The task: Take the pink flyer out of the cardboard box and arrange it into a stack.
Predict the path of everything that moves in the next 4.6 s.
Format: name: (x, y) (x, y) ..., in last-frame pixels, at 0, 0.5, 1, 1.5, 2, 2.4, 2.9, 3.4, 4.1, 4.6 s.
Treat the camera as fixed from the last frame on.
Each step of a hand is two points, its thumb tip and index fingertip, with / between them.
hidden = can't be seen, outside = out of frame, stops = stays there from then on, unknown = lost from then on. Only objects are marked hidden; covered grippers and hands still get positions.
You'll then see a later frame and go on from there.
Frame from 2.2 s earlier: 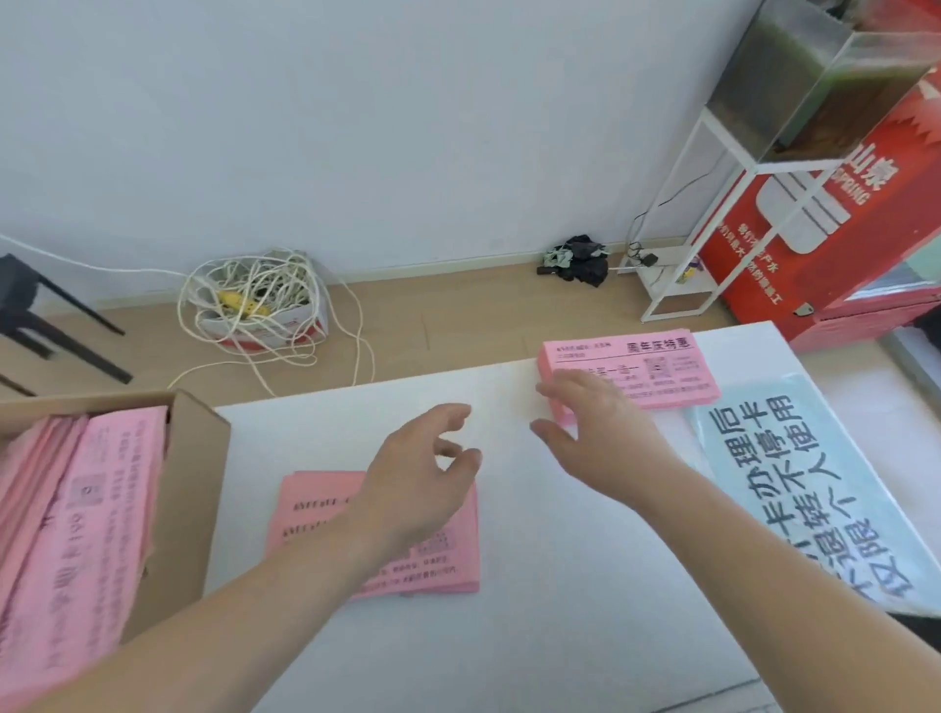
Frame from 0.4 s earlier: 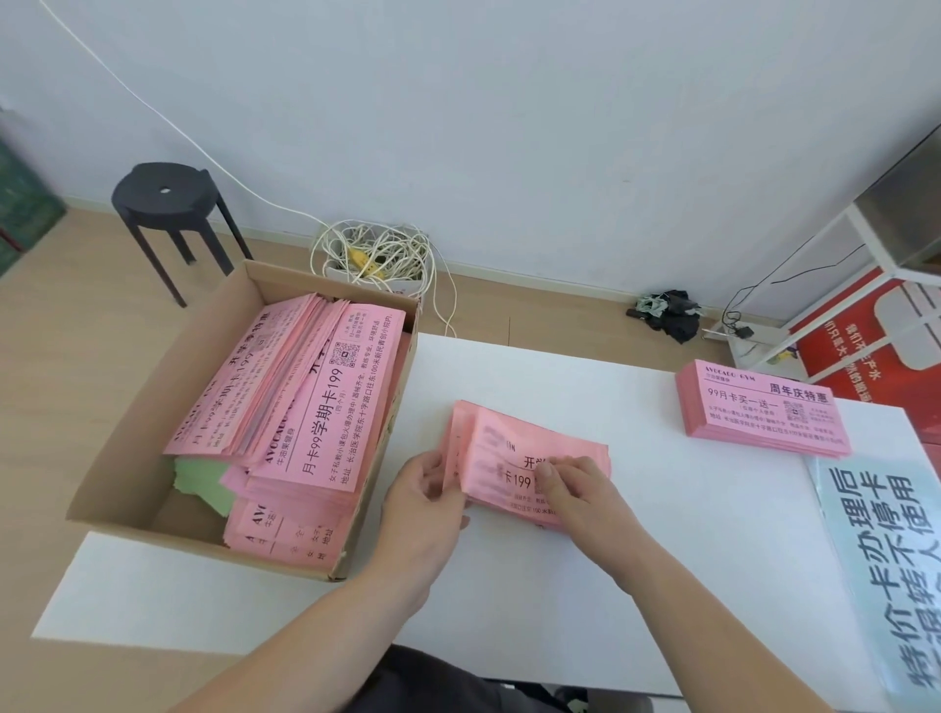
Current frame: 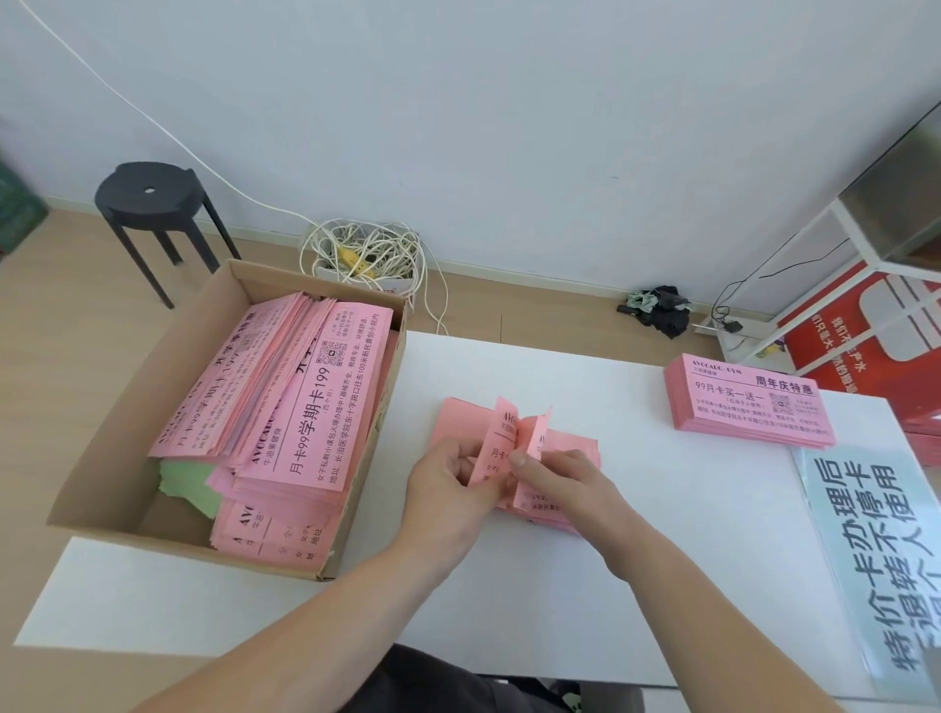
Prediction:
bunch of pink flyers: (529, 463) (519, 466) (530, 474) (539, 532) (595, 504) (732, 483) (739, 476) (737, 476) (750, 478) (750, 478)
left hand: (518, 471)/(497, 450) (447, 452)/(469, 444) (466, 460)/(497, 440) (469, 521)/(469, 510) (509, 487)/(509, 500) (668, 457)/(673, 471) (682, 463)/(673, 444) (682, 480)/(698, 454) (499, 472)/(522, 444) (458, 510)/(487, 456)
right hand: (517, 448)/(511, 472) (536, 451)/(533, 472) (587, 467)/(604, 432) (622, 560)/(615, 549) (681, 528)/(664, 509) (806, 505)/(803, 481) (800, 494)/(834, 474) (749, 515)/(797, 465) (574, 476)/(580, 444) (519, 514)/(528, 464)

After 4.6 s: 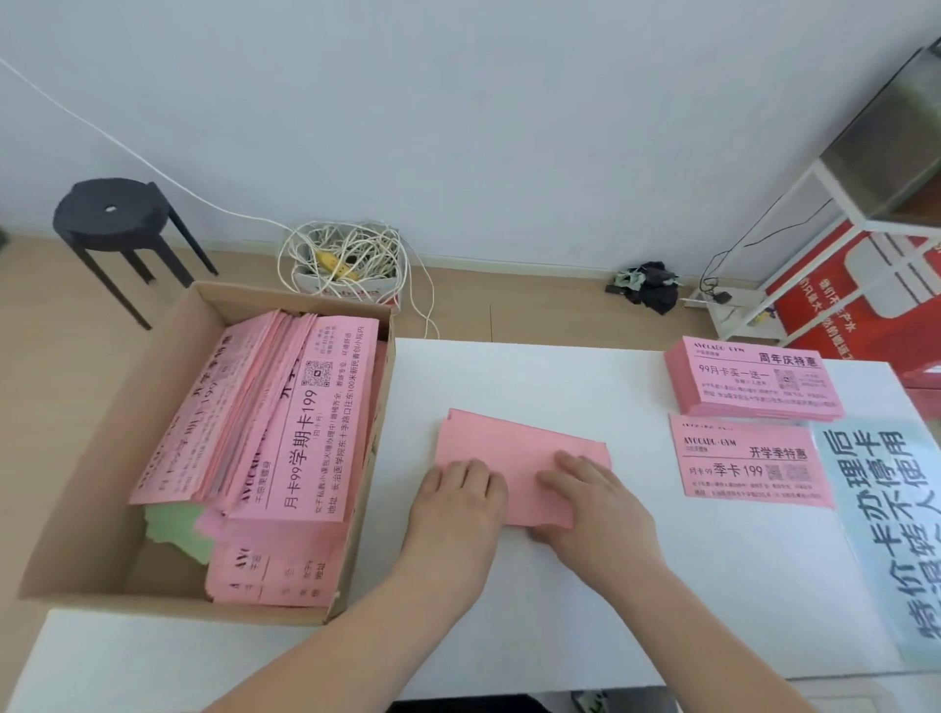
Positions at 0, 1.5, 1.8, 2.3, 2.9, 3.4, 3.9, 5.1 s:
bunch of pink flyers: (522, 463) (557, 458) (568, 448) (592, 458) (610, 512) (716, 490) (754, 464) (751, 461)
left hand: (466, 526)/(491, 466) (453, 399)/(476, 405) (467, 397)/(484, 411) (521, 443)/(523, 441) (542, 489)/(548, 506) (649, 466)/(645, 485) (696, 435)/(683, 439) (707, 498)/(688, 443)
right hand: (530, 523)/(534, 468) (662, 459)/(625, 437) (661, 441)/(645, 429) (675, 450)/(674, 460) (685, 510)/(676, 509) (791, 474)/(785, 489) (851, 464)/(850, 443) (754, 493)/(781, 450)

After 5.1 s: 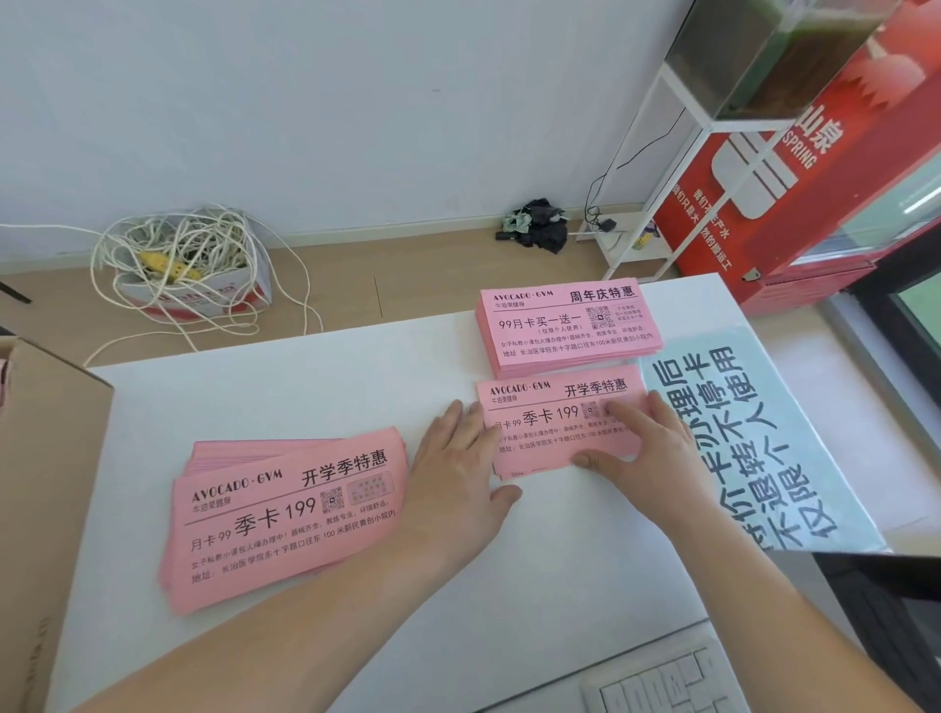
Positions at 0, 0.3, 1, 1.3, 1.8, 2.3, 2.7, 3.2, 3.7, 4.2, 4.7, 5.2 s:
bunch of pink flyers: (288, 515) (288, 515) (288, 515) (288, 515) (280, 521) (282, 521) (285, 514) (301, 510) (272, 517) (292, 518) (295, 520) (274, 528)
left hand: (520, 476)/(500, 415) (510, 476)/(500, 415) (435, 475)/(469, 445) (193, 590)/(207, 541) (135, 638)/(163, 559) (158, 606)/(164, 568) (156, 590)/(145, 551) (242, 605)/(259, 620) (177, 598)/(121, 598) (234, 610)/(262, 610) (210, 587)/(201, 618) (129, 567)/(176, 575)
right hand: (574, 456)/(604, 397) (578, 466)/(612, 398) (513, 439)/(548, 386) (318, 510)/(307, 492) (302, 539)/(303, 499) (315, 523)/(308, 488) (309, 516)/(302, 492) (216, 548)/(283, 580) (261, 542)/(302, 564) (242, 499)/(248, 564) (239, 535)/(280, 573) (167, 629)/(271, 544)

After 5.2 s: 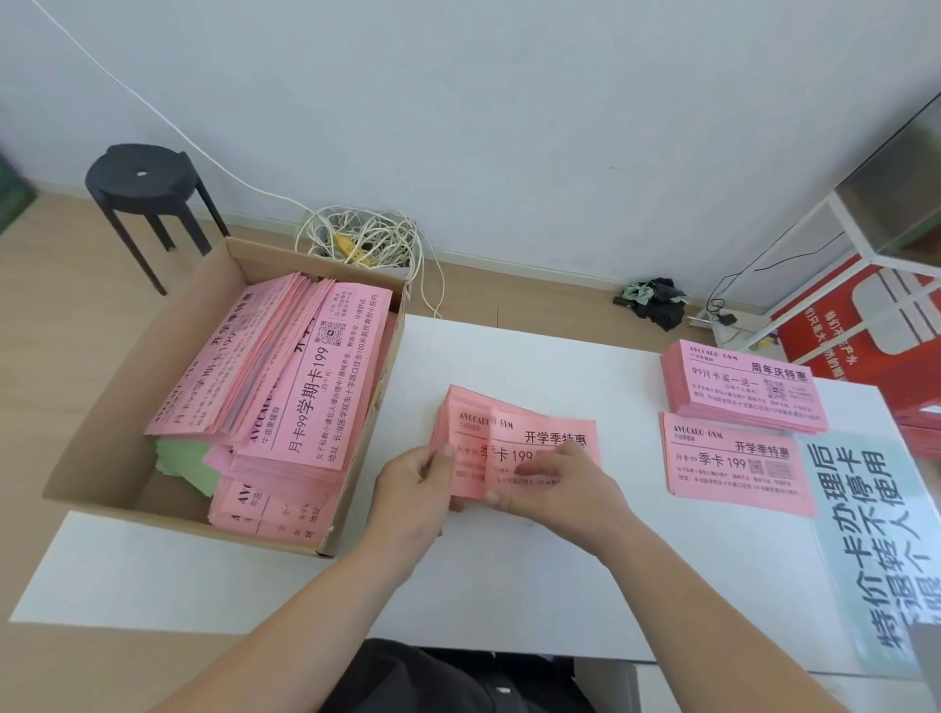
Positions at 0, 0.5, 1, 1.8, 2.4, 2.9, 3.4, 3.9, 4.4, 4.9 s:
bunch of pink flyers: (520, 459) (529, 456) (547, 461) (530, 453) (524, 529) (541, 532) (645, 481) (745, 463) (737, 463) (734, 462)
left hand: (442, 447)/(466, 464) (465, 468)/(484, 476) (511, 503)/(511, 481) (491, 434)/(502, 438) (459, 521)/(479, 491) (457, 547)/(469, 518) (567, 479)/(570, 483) (685, 454)/(678, 457) (700, 497)/(685, 430) (695, 487)/(682, 444)
right hand: (484, 491)/(514, 470) (500, 481)/(518, 468) (525, 457)/(524, 464) (492, 495)/(519, 437) (617, 513)/(606, 488) (614, 557)/(601, 533) (728, 501)/(717, 483) (830, 479)/(822, 464) (756, 514)/(795, 452) (759, 502)/(781, 458)

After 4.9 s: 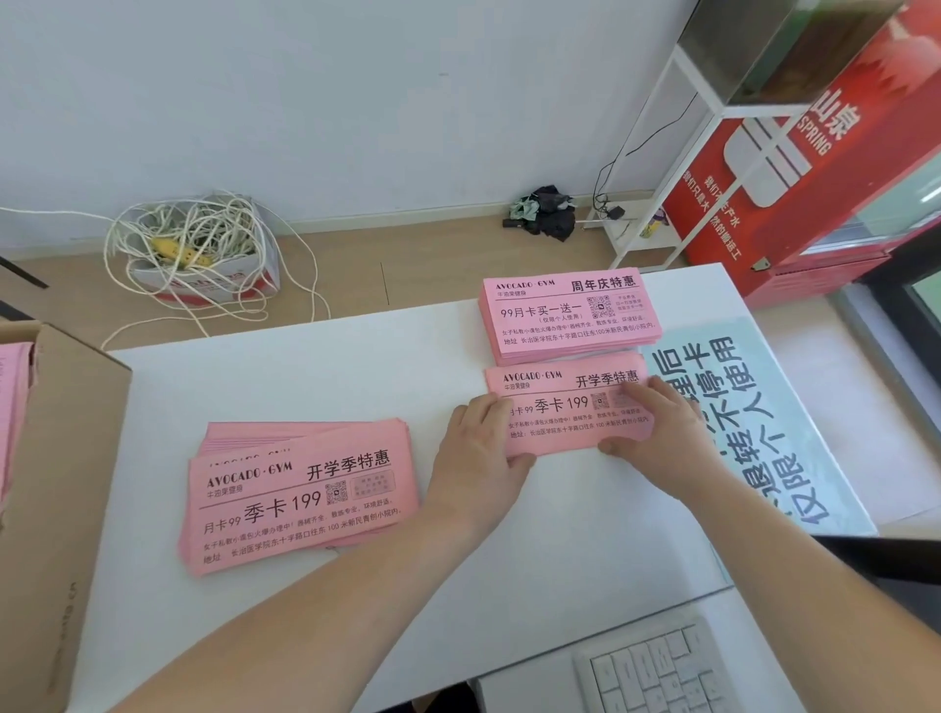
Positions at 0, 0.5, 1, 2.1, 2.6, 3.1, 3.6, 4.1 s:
bunch of pink flyers: (301, 495) (301, 495) (301, 495) (286, 499) (300, 482) (294, 484) (308, 475) (283, 494)
left hand: (527, 451)/(509, 404) (523, 462)/(509, 410) (363, 543)/(374, 491) (242, 628)/(203, 534) (241, 620)/(207, 526) (229, 631)/(187, 531) (200, 628)/(193, 536) (242, 626)/(205, 531)
right hand: (603, 440)/(623, 381) (602, 444)/(623, 381) (413, 458)/(416, 415) (251, 513)/(294, 473) (262, 502)/(309, 441) (241, 505)/(302, 444) (294, 508)/(301, 454) (230, 544)/(307, 444)

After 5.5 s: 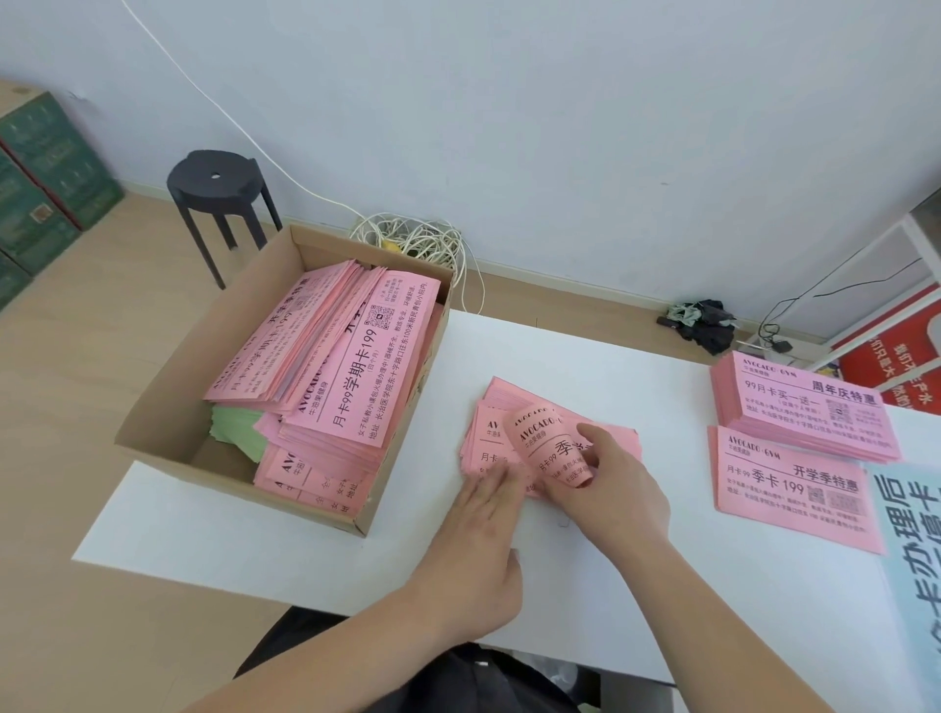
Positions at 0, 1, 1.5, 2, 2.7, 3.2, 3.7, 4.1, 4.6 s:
bunch of pink flyers: (556, 447) (555, 444) (555, 441) (552, 439) (559, 435) (573, 430) (571, 432) (575, 443) (550, 522)
left hand: (509, 540)/(512, 457) (503, 527)/(500, 451) (529, 519)/(500, 450) (542, 530)/(519, 459) (522, 532)/(515, 474) (530, 455)/(541, 419) (537, 407)/(570, 431) (518, 429)/(540, 417) (479, 513)/(491, 498)
right hand: (542, 475)/(579, 423) (547, 478)/(578, 424) (545, 474)/(578, 425) (539, 471)/(576, 426) (543, 466)/(571, 441) (573, 444)/(597, 488) (552, 454)/(572, 460) (607, 462)/(634, 419) (629, 561)/(634, 540)

